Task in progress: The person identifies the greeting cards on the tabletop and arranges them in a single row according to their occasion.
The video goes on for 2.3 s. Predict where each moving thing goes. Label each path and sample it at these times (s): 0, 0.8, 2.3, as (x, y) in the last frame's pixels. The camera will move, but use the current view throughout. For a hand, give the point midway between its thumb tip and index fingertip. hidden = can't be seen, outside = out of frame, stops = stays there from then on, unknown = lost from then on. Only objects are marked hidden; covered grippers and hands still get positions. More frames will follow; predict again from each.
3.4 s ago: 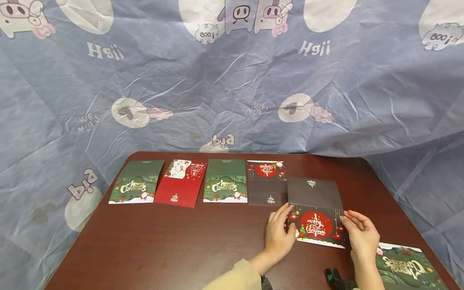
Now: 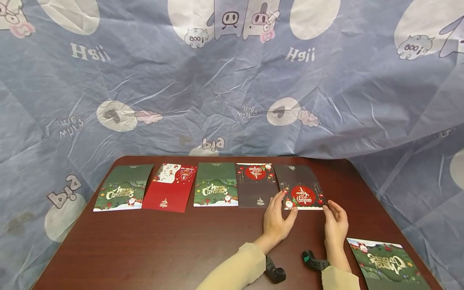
left hand: (296, 200) (298, 210) unknown
right hand: (333, 203) (331, 216) unknown

